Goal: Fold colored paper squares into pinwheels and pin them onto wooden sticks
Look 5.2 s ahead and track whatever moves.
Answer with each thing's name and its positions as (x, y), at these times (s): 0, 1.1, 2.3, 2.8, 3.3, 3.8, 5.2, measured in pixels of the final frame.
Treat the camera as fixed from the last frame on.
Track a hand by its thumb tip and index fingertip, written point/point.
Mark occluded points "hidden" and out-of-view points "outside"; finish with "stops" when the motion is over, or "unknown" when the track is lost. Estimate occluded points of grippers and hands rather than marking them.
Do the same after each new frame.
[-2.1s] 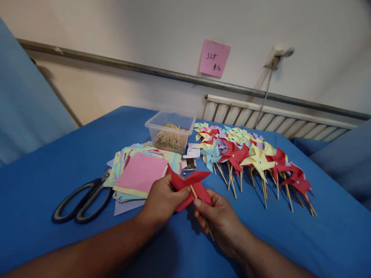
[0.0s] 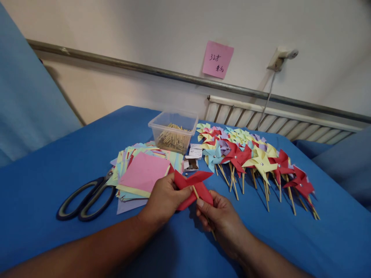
wooden stick: (204, 212) (205, 213) (205, 212) (205, 212) (205, 212) (204, 212) (214, 197)
right hand: (196, 199)/(201, 205) (196, 198)/(202, 206) (198, 198)/(202, 207) (197, 198)/(201, 205) (195, 201)/(202, 204) (195, 201)/(203, 205) (214, 197)/(207, 198)

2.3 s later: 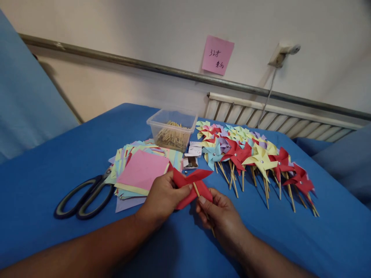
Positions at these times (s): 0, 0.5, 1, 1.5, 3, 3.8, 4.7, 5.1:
wooden stick: (204, 210) (204, 211) (204, 210) (203, 210) (213, 195) (202, 212) stops
right hand: (197, 196)/(202, 205) (196, 196)/(201, 203) (194, 199)/(202, 202) (195, 200)/(202, 203) (213, 196)/(207, 196) (196, 196)/(194, 205) stops

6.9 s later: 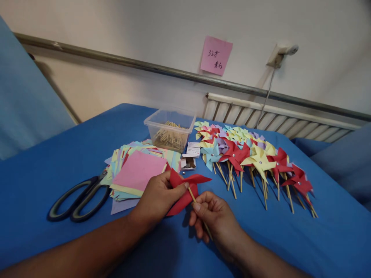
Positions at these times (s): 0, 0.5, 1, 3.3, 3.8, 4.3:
red paper pinwheel: (186, 189) (186, 185) (200, 174) (316, 171) (295, 170) (287, 159)
wooden stick: (200, 213) (201, 210) (206, 201) (317, 190) (303, 188) (292, 177)
left hand: (191, 184)/(182, 189) (192, 181)/(187, 186) (180, 174)/(180, 172) unknown
right hand: (192, 200)/(195, 207) (194, 197)/(197, 205) (205, 187)/(199, 197) (313, 186)/(305, 191) (311, 188)/(304, 191) (292, 179)/(287, 185)

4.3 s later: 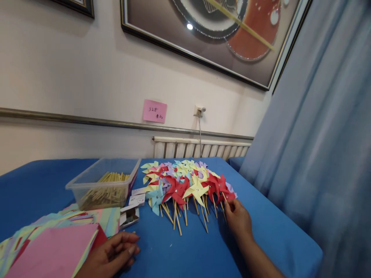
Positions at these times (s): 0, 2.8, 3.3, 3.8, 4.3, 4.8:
wooden stick: (225, 200) (225, 214) stops
wooden stick: hidden hidden (125, 158) (139, 234) (129, 254) (130, 254)
right hand: (225, 202)/(226, 209) (121, 253)/(116, 262) (122, 247)/(118, 255) (132, 242)/(132, 242) (135, 262)/(135, 257) (137, 253)/(134, 257)

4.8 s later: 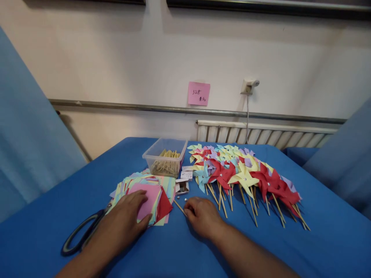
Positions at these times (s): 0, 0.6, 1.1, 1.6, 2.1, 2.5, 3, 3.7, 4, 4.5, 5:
wooden stick: (184, 212) (185, 212) (186, 213) (185, 213) (187, 220) stops
pink paper square: (144, 198) (144, 194) (139, 191) (151, 194) (155, 177) (190, 194) (182, 198) (179, 192) (175, 196) (164, 193) (161, 193)
left hand: (149, 213)/(148, 197) (150, 205)/(149, 203) (139, 194)/(138, 195) (149, 202)/(148, 204) (151, 184)/(150, 180) (175, 203)/(182, 204) (174, 203)/(179, 205) (182, 199)/(188, 191) (179, 194)/(187, 195) (171, 187)/(177, 193) (171, 190)/(174, 192)
right hand: (187, 210)/(185, 212) (188, 210)/(186, 212) (188, 209)/(186, 211) (188, 209)/(186, 211) (188, 195)/(185, 204) (195, 190)/(194, 194) (192, 192)/(191, 195) (192, 191)/(191, 193) (187, 197)/(187, 199) (204, 184)/(197, 189) (195, 192)/(198, 181)

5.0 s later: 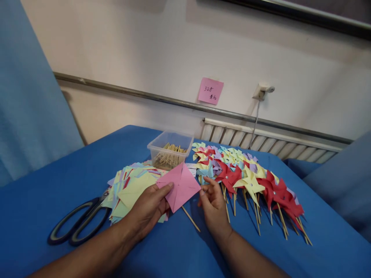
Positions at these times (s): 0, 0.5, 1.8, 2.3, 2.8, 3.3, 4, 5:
pink paper square: (179, 186) (179, 188) (184, 193) (184, 193) (182, 193) (184, 198) (189, 202) (190, 199)
left hand: (178, 184)/(181, 187) (176, 184)/(181, 187) (186, 195)/(185, 206) (187, 200)/(187, 208) (189, 201)/(188, 204) (187, 201)/(189, 198) (188, 200)/(192, 197) (190, 200)/(194, 194)
right hand: (201, 190)/(204, 179) (188, 210)/(181, 196) (190, 199)/(191, 206) (190, 198)/(192, 205) (188, 199)/(190, 205) (200, 193)/(201, 186) (192, 197)/(195, 192) (194, 195)/(197, 190)

